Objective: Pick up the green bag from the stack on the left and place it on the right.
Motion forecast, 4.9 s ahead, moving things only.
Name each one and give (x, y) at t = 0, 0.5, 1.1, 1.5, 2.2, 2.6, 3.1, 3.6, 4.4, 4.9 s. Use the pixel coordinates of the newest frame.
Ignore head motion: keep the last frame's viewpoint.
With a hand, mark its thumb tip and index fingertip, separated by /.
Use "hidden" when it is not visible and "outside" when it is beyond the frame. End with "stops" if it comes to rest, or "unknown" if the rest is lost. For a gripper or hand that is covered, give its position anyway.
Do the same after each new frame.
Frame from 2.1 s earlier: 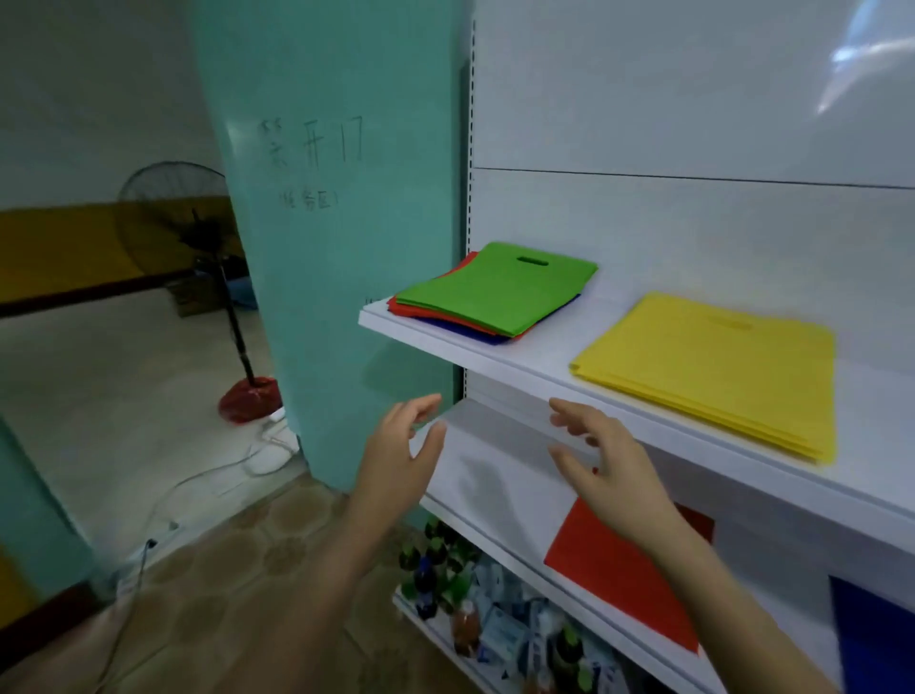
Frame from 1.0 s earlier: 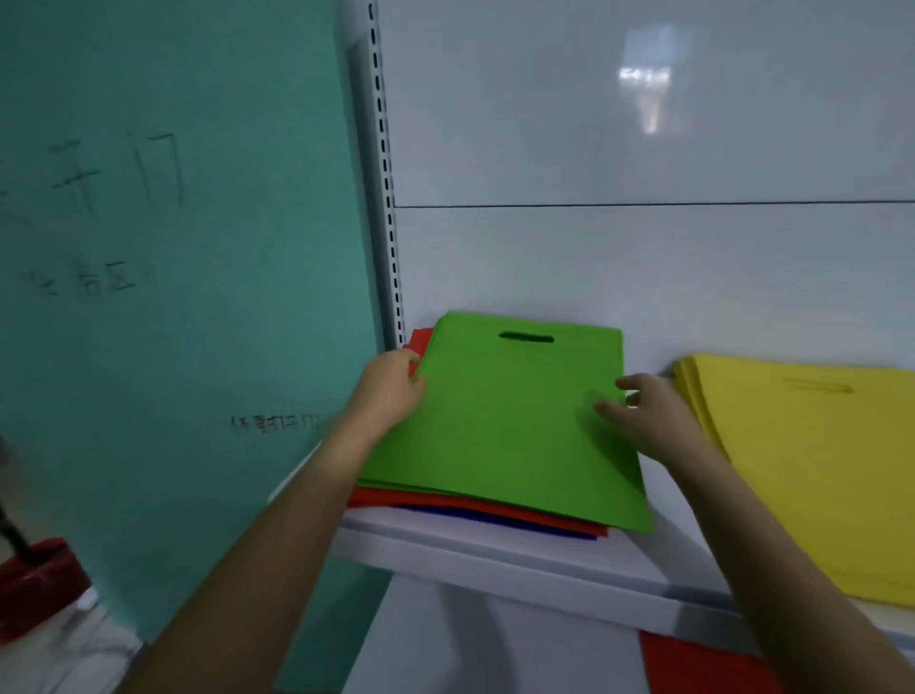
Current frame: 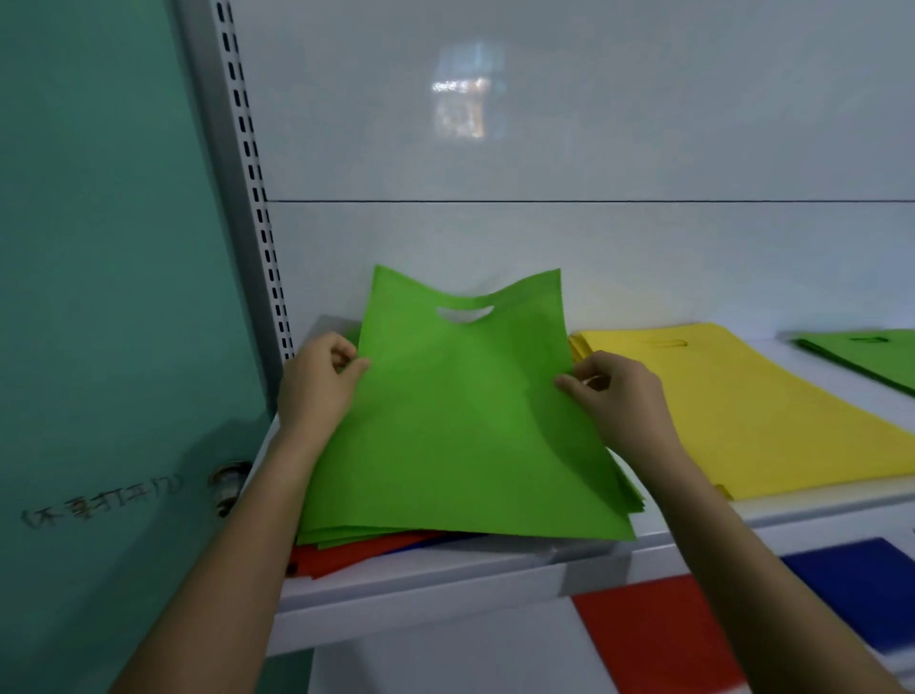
green bag with cut-out handle: (465, 415) (656, 448) outside outside outside outside outside (912, 396) (884, 364) (884, 364)
left hand: (367, 358)/(354, 354) (554, 348)/(560, 321) outside outside outside outside/(893, 336) (904, 389)/(882, 372) (903, 380)/(880, 368) outside outside
right hand: (555, 376)/(566, 379) (775, 497)/(788, 442) outside outside outside outside outside outside outside outside

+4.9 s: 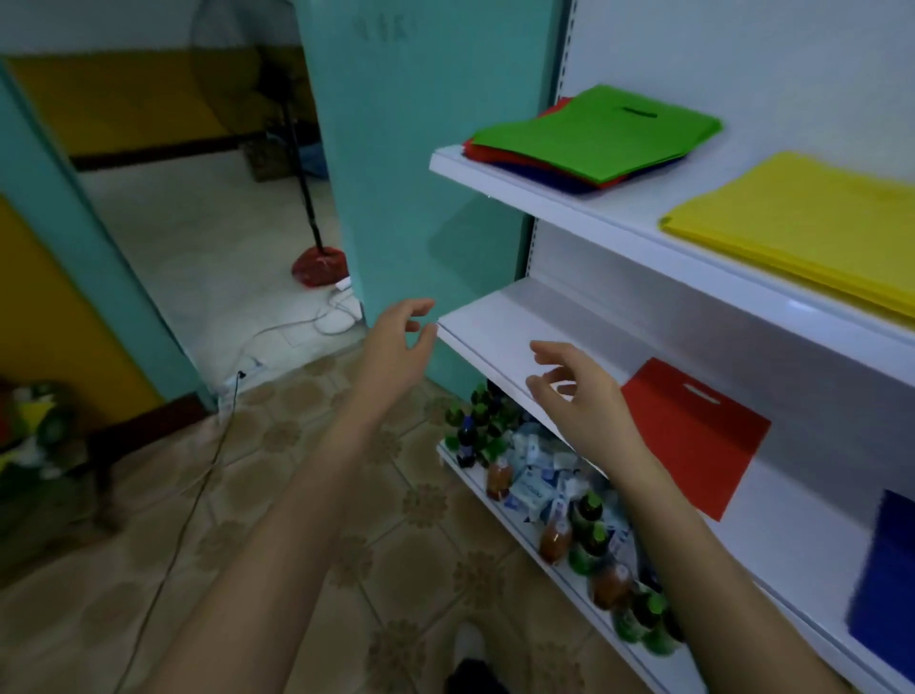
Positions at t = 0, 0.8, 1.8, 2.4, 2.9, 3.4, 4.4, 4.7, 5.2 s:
green bag with cut-out handle: (600, 133) (600, 133) (606, 148) (627, 123) (720, 308) (885, 620) outside outside outside
left hand: (430, 319)/(431, 297) (485, 100)/(499, 93) (551, 119)/(556, 103) (553, 72)/(576, 54) (629, 193)/(671, 169) (753, 422)/(824, 415) outside outside outside
right hand: (529, 374)/(527, 338) (599, 107)/(603, 95) (633, 151)/(644, 157) (629, 136)/(656, 106) (647, 370)/(689, 349) outside unknown

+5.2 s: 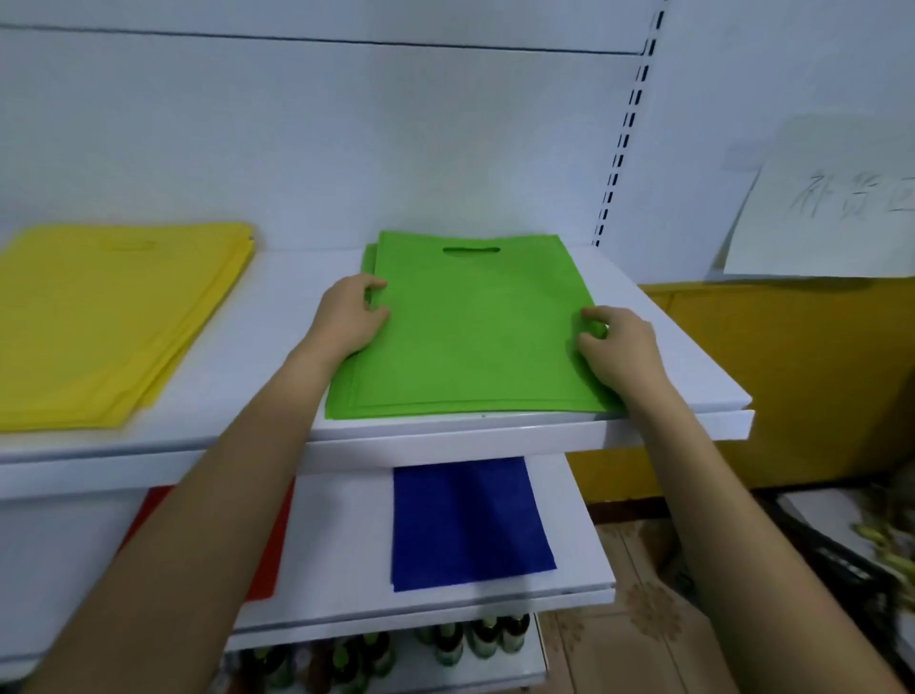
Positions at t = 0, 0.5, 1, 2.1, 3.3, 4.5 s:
green bag with cut-out handle: (479, 322) (478, 294) stops
left hand: (384, 307)/(379, 277) (376, 289)/(377, 289) outside/(19, 453) unknown
right hand: (584, 335)/(584, 308) (601, 315)/(598, 293) (190, 550)/(199, 494) outside outside outside

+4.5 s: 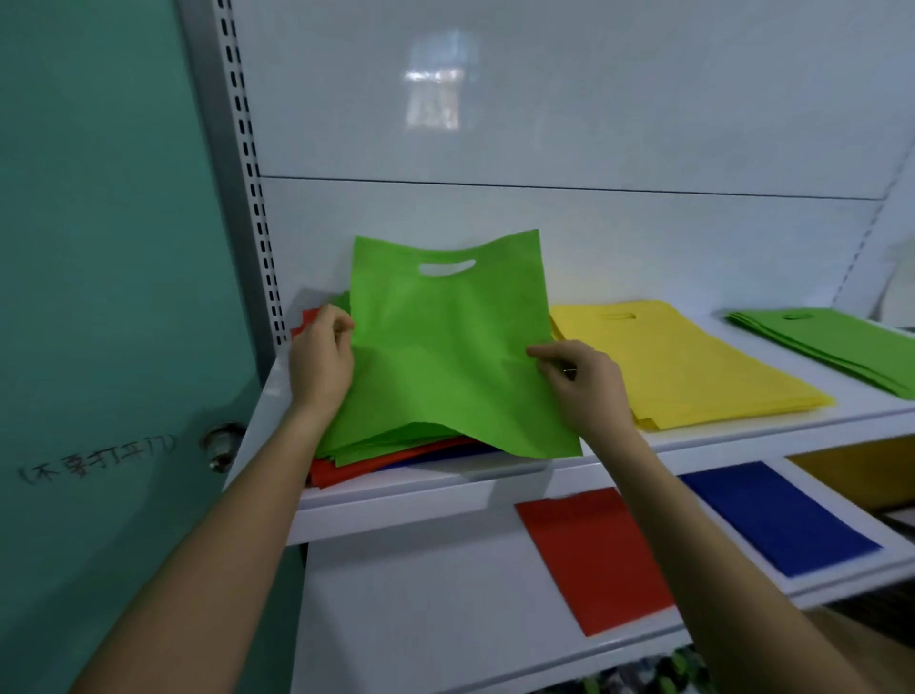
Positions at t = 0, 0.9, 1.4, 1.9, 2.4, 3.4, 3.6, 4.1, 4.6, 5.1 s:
green bag with cut-out handle: (449, 348) (905, 505) outside outside (894, 339) (807, 347) (804, 335) stops
left hand: (341, 330)/(348, 323) (788, 485)/(785, 446) outside outside (867, 333)/(853, 304) (812, 344)/(794, 343) (835, 342)/(808, 337) (909, 530)/(864, 506) outside outside
right hand: (546, 359)/(530, 344) outside outside outside outside outside outside outside outside outside/(528, 693)

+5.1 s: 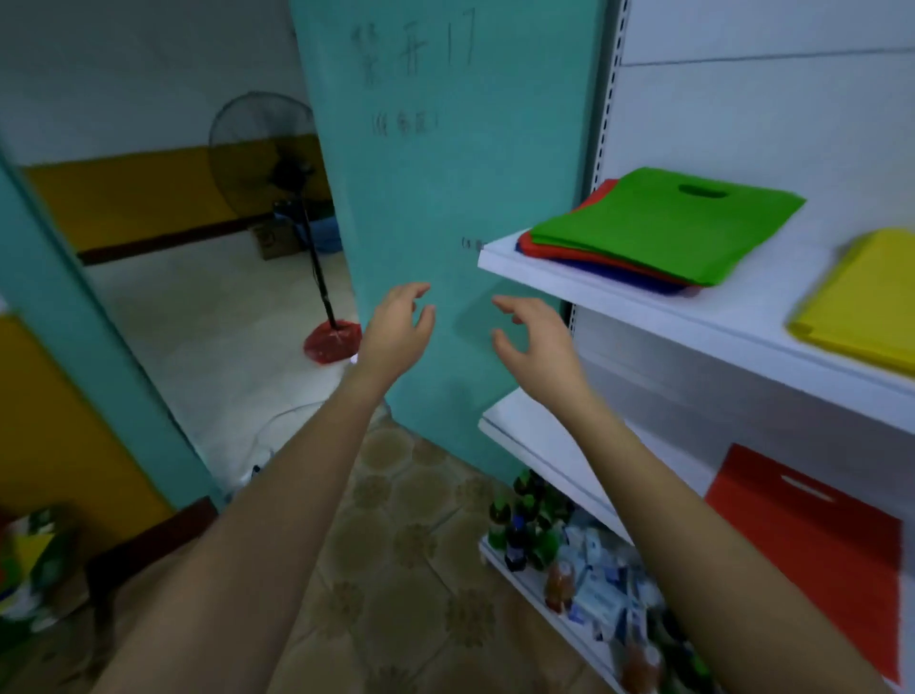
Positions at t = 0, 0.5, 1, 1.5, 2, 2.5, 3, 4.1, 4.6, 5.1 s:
green bag with cut-out handle: (672, 222) (672, 222) (684, 246) (686, 256) (688, 243) (728, 227) outside hidden hidden outside
left hand: (429, 303)/(423, 283) (554, 195)/(559, 185) (613, 202)/(604, 209) (613, 200)/(615, 184) (606, 182)/(613, 174) (643, 134)/(661, 127) (903, 361)/outside unknown
right hand: (495, 330)/(496, 300) (666, 195)/(676, 180) (731, 246)/(729, 261) (726, 243)/(766, 240) (735, 231)/(752, 229) (767, 239)/(772, 217) outside unknown

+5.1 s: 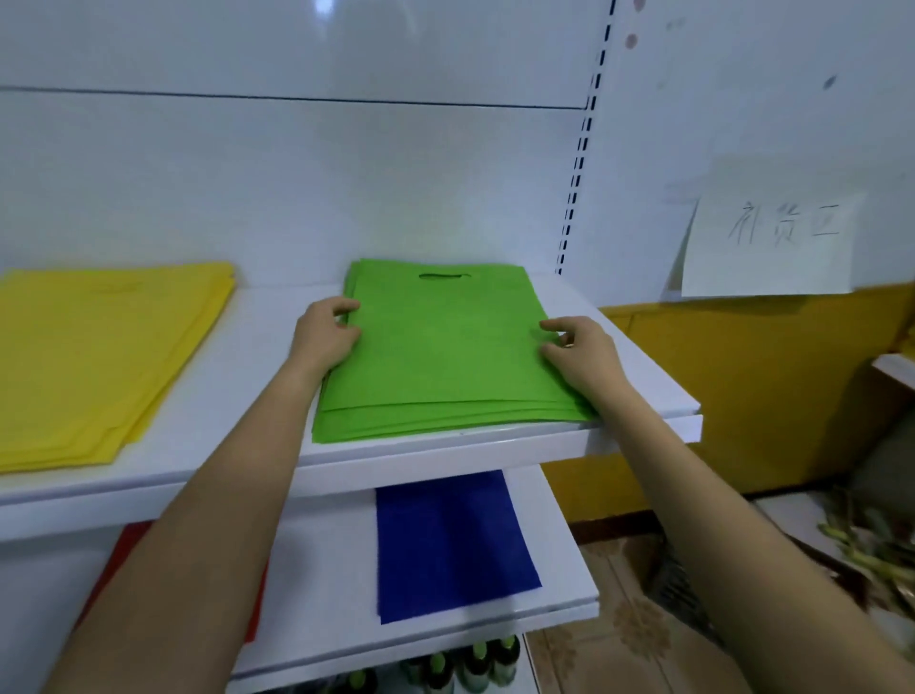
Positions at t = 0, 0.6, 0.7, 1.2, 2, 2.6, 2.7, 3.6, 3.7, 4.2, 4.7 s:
green bag with cut-out handle: (446, 333) (419, 318) stops
left hand: (354, 335)/(354, 308) (313, 313)/(304, 294) (253, 327)/(249, 303) outside outside outside outside outside outside outside outside
right hand: (546, 344)/(542, 323) (479, 313)/(476, 296) (391, 349)/(390, 325) outside outside outside outside outside outside outside outside

